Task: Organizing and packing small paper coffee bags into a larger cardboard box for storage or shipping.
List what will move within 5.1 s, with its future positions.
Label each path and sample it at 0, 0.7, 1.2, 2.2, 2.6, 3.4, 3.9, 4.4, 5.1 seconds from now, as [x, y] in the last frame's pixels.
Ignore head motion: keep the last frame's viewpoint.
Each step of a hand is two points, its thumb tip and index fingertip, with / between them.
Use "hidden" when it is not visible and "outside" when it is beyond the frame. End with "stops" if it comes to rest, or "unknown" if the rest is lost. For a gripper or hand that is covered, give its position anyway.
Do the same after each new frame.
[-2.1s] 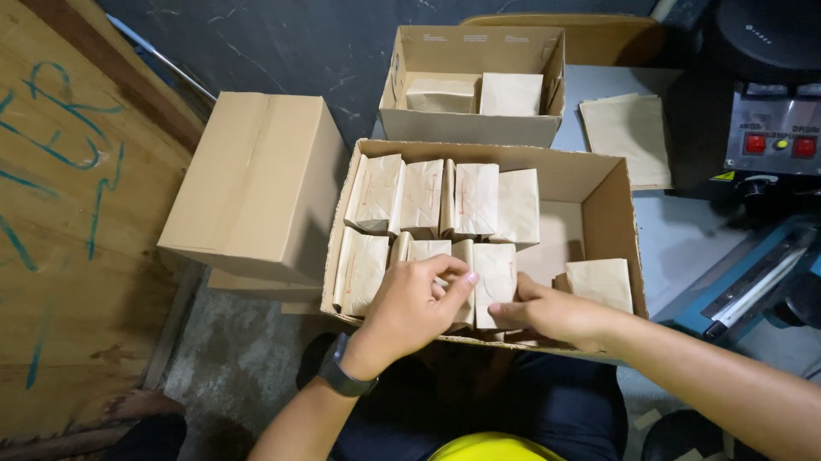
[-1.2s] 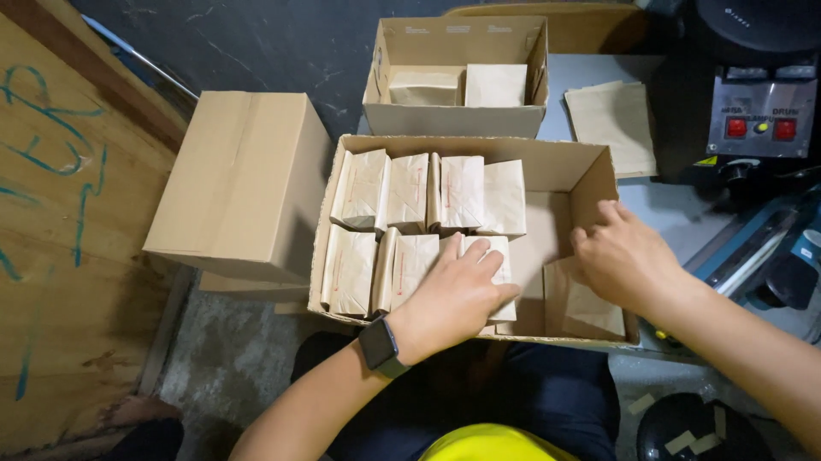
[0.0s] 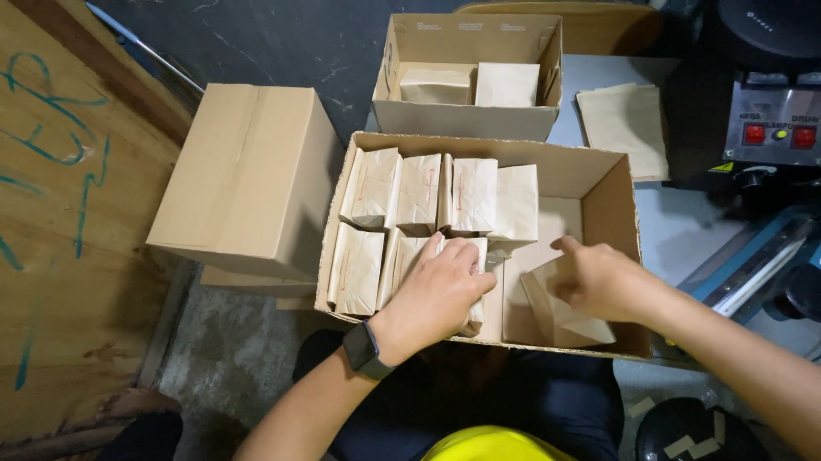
small brown paper coffee bag: [564, 303] [502, 291] [517, 291] stops
small brown paper coffee bag: [436, 86] [436, 86] [436, 86] [428, 95] [475, 57] [604, 195] [542, 224] [546, 211] [536, 213]
left hand: [476, 286]/[480, 288] [466, 286]/[485, 278] [453, 279]/[464, 273] [384, 265]/[398, 266] [422, 258]/[432, 255] [516, 215]/[520, 216] [507, 218]/[519, 204] [491, 215]/[523, 194] [480, 185]/[510, 167]
right hand: [556, 298]/[557, 251] [497, 291]/[497, 270] [522, 268]/[539, 294] [453, 99]/[443, 103] [521, 39]/[503, 36] [654, 194]/[652, 179] [551, 237]/[546, 219] [542, 254]/[559, 204] [561, 256]/[561, 241]

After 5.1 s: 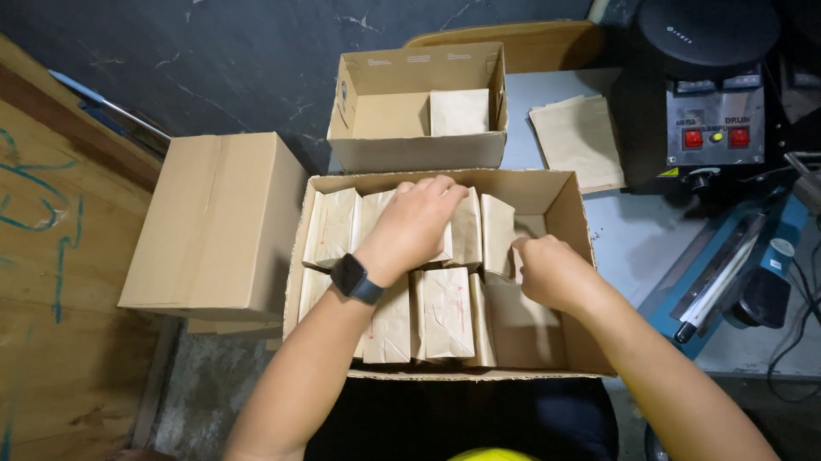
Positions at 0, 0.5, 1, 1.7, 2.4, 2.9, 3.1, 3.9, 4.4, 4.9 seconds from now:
small brown paper coffee bag: [459, 113] [459, 113] [459, 113] [459, 113] [459, 113] [459, 120] [454, 117] [431, 122] [416, 121] [384, 122]
left hand: [433, 219]/[460, 199] [364, 235]/[370, 205] [307, 285]/[296, 254] [294, 290]/[297, 252] [295, 290]/[297, 253] [288, 288]/[294, 252] [289, 291]/[293, 254] stops
right hand: [525, 277]/[524, 261] [527, 252]/[530, 258] [506, 265]/[497, 224] [494, 271]/[496, 199] [480, 114]/[475, 111] [469, 137]/[458, 88] [459, 122]/[464, 94] [440, 125]/[448, 132] [418, 123]/[435, 125] [390, 122]/[401, 127]

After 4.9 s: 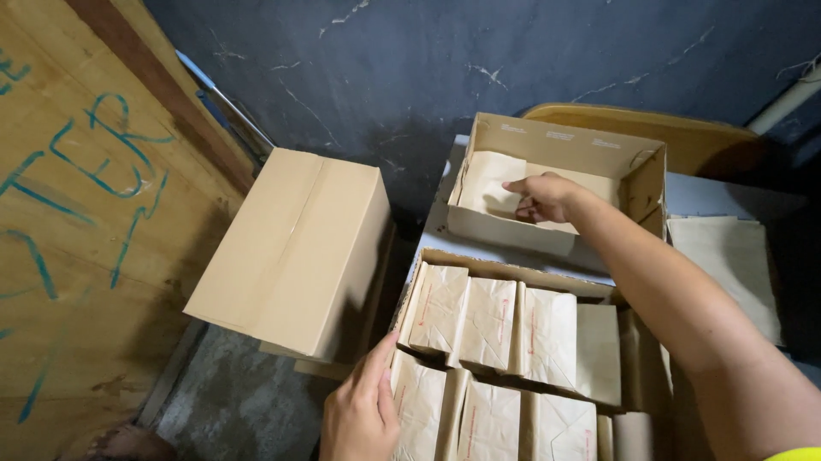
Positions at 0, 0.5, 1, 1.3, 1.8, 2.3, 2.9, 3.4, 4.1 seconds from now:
small brown paper coffee bag: [494, 184] [491, 178] [505, 159] [543, 126] [563, 298] [644, 418] [721, 444] [727, 396] [646, 336]
left hand: [384, 375]/[394, 333] [384, 374]/[393, 333] [380, 378]/[393, 334] [382, 377]/[393, 332] [507, 457]/[414, 344] [600, 450]/[551, 374] [683, 425]/[720, 430] [661, 382]/[658, 341] [389, 396]/[382, 366]
right hand: [503, 187]/[512, 196] [502, 191]/[518, 187] [530, 160]/[525, 164] [595, 132]/[596, 143] [668, 328]/[672, 328] outside outside [792, 412]/[786, 416] [702, 444]/[697, 386]

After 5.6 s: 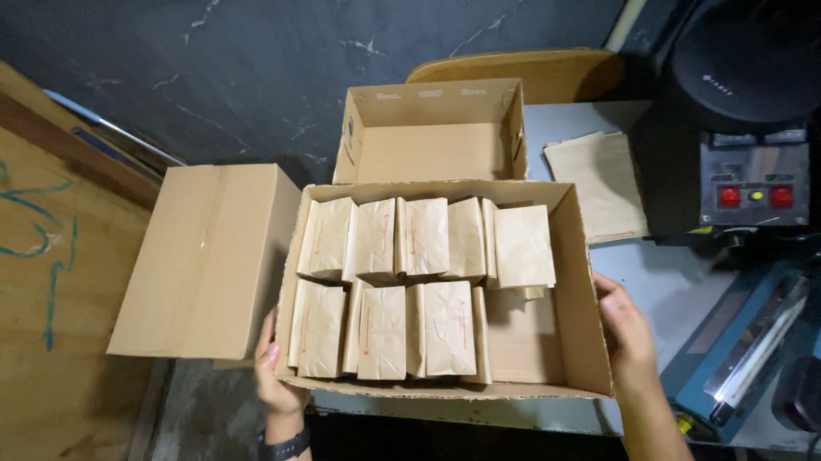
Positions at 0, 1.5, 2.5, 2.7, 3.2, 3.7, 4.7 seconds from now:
large open cardboard box: [441, 289] [444, 261] stops
left hand: [272, 347]/[286, 301] [596, 164]/[585, 141] [578, 172]/[596, 151] [587, 168]/[609, 142] [576, 174]/[594, 159] [588, 138]/[597, 134] [493, 100]/[491, 64]
right hand: [607, 300]/[584, 274] [598, 230]/[632, 227] [604, 229]/[632, 225] [608, 227]/[631, 226] [594, 236]/[620, 227] [602, 230]/[601, 228] [606, 232]/[591, 242]

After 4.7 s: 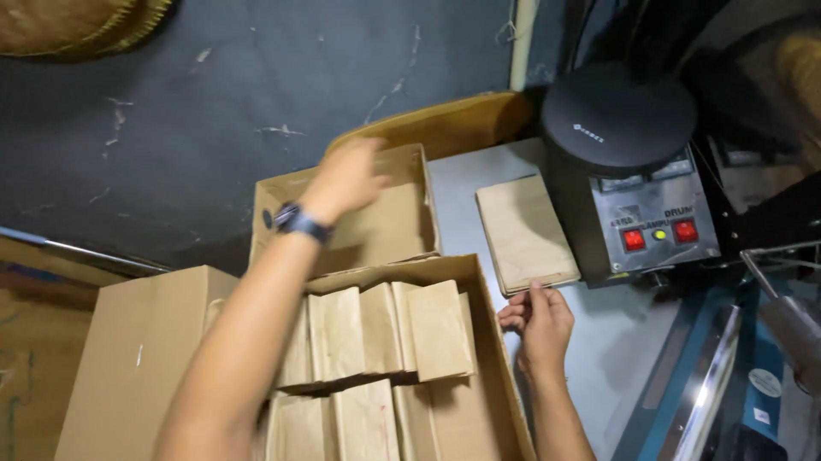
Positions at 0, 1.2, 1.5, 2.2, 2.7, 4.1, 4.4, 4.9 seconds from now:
large open cardboard box: [366, 378] [354, 378] [345, 388] [346, 395] [346, 395] [346, 395] [344, 382] [351, 376]
small brown paper coffee bag: [413, 423] [413, 423] [413, 423] [410, 429] [395, 440] [407, 427] stops
blue heat sealer: [712, 384] [712, 384] [712, 384] [712, 384] [712, 384] [712, 384] [700, 395] [662, 372]
left hand: [386, 179]/[379, 144] [222, 385]/[229, 343] [196, 415]/[202, 382] outside/[203, 445] outside/[211, 455] outside outside outside/[184, 458]
right hand: [537, 284]/[526, 296] [501, 368]/[503, 314] [512, 409]/[505, 366] outside/[409, 424] outside outside outside/[698, 425] [578, 455]/[631, 412]

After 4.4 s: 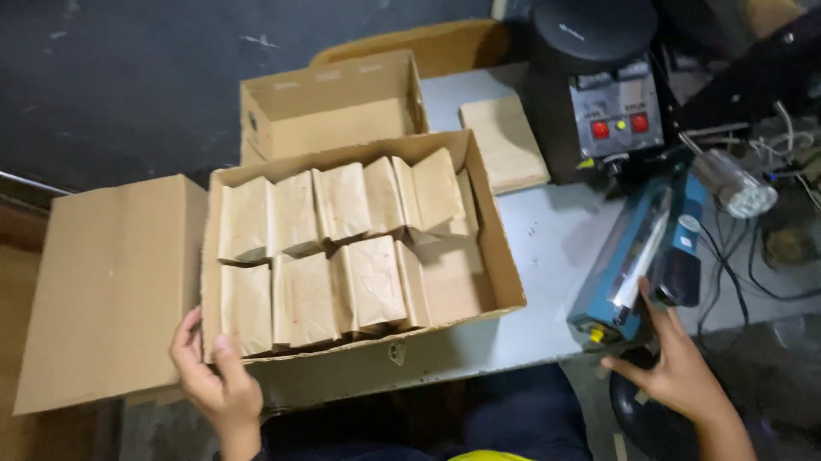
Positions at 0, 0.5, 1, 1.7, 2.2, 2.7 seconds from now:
large open cardboard box: [357, 246] [358, 250] [365, 249] [377, 246] stops
blue heat sealer: [644, 256] [620, 230] [613, 198] stops
left hand: [218, 341]/[194, 316] [220, 343]/[202, 316] [220, 351]/[207, 329] [261, 377]/[227, 365] [261, 387]/[236, 356] [266, 384]/[233, 368]
right hand: [609, 354]/[643, 272] [553, 300]/[596, 261] [524, 236]/[594, 213] [522, 230]/[587, 199] [540, 289]/[514, 263] [542, 298]/[511, 276]

